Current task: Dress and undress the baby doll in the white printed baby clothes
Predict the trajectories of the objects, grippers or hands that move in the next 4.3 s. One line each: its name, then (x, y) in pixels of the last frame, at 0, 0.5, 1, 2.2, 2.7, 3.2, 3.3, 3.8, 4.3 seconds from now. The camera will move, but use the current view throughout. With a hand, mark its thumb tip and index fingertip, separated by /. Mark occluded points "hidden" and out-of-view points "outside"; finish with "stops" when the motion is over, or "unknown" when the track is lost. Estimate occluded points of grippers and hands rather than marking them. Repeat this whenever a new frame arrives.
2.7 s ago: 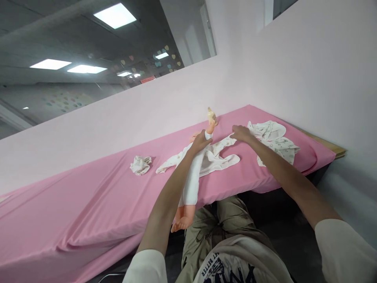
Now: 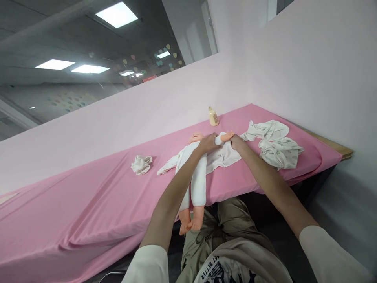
white printed baby shirt: hidden (214, 157) (214, 157) (192, 156) (194, 158) stops
left hand: (222, 146)/(219, 138) (226, 143)/(222, 145) (220, 144)/(219, 144) (182, 162)/(181, 163) (187, 152)/(184, 152) (187, 147)/(184, 149) (187, 146)/(185, 148) (190, 144)/(190, 145) (188, 144)/(190, 144)

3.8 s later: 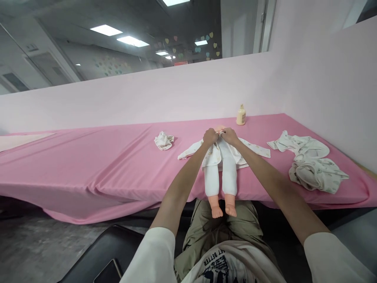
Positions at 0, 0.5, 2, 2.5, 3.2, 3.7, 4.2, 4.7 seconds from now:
left hand: (217, 135)/(217, 136) (215, 134)/(217, 135) (217, 135)/(219, 136) (216, 134)/(214, 130) (216, 136)/(216, 131) (217, 137)/(217, 131) (220, 142)/(218, 140) (215, 147)/(218, 147)
right hand: (223, 135)/(222, 138) (223, 132)/(221, 135) (221, 134)/(221, 138) (221, 134)/(220, 139) (221, 138)/(219, 138) (220, 138)/(218, 138) (225, 142)/(221, 138) (230, 144)/(226, 143)

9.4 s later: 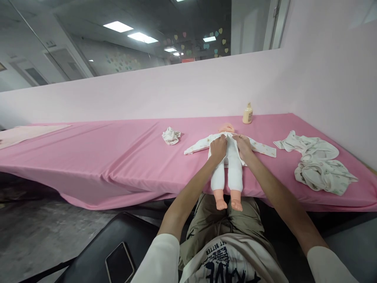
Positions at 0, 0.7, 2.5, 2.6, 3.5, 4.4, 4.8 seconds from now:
left hand: (223, 140)/(223, 141) (224, 143)/(225, 142) (226, 146)/(223, 148) (226, 148)/(223, 147) (225, 144)/(223, 146) (222, 148)/(224, 149) (223, 149)/(224, 150)
right hand: (232, 137)/(233, 137) (230, 137)/(227, 138) (230, 145)/(229, 141) (232, 148)/(230, 146) (233, 144)/(230, 144) (229, 146)/(224, 144) (228, 147)/(223, 147)

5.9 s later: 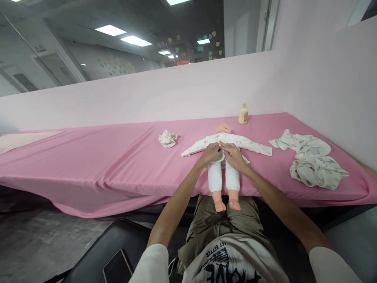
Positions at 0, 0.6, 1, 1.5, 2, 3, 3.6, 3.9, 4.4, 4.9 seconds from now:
left hand: (218, 148)/(217, 151) (220, 146)/(217, 151) (220, 147)/(217, 151) (220, 146)/(217, 151) (220, 147)/(219, 151) (209, 164)/(211, 162) (205, 143)/(205, 146) (210, 145)/(213, 145) (210, 141)/(208, 143) (206, 158)/(209, 155)
right hand: (226, 152)/(215, 148) (225, 153)/(215, 153) (225, 153)/(216, 152) (226, 152)/(218, 144) (227, 151)/(220, 144) (241, 157)/(250, 162) (245, 143)/(248, 147) (240, 142)/(244, 145) (238, 143)/(244, 146) unknown

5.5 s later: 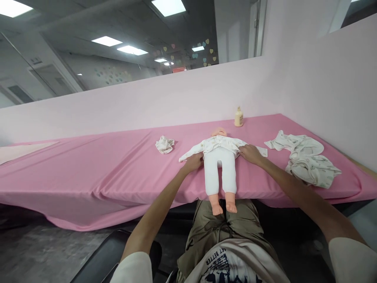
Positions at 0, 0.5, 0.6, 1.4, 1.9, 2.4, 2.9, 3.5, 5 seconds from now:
white printed baby pants: (165, 145) (165, 145) (165, 145) (165, 145) (158, 153) (146, 164) (165, 147) (192, 159) (200, 152)
left hand: (202, 162)/(202, 163) (200, 160)/(200, 160) (190, 154)/(191, 153) (170, 154)/(165, 152) (143, 153)/(142, 152) (169, 157)/(166, 156) (153, 136)/(151, 139) (191, 137)/(190, 137) (169, 113)/(165, 101)
right hand: (240, 152)/(240, 154) (239, 153)/(243, 154) (239, 151)/(244, 154) (238, 152)/(246, 155) (238, 150)/(244, 154) (238, 151)/(244, 155) (230, 144)/(229, 140) (199, 139)/(200, 143) (219, 92)/(221, 94)

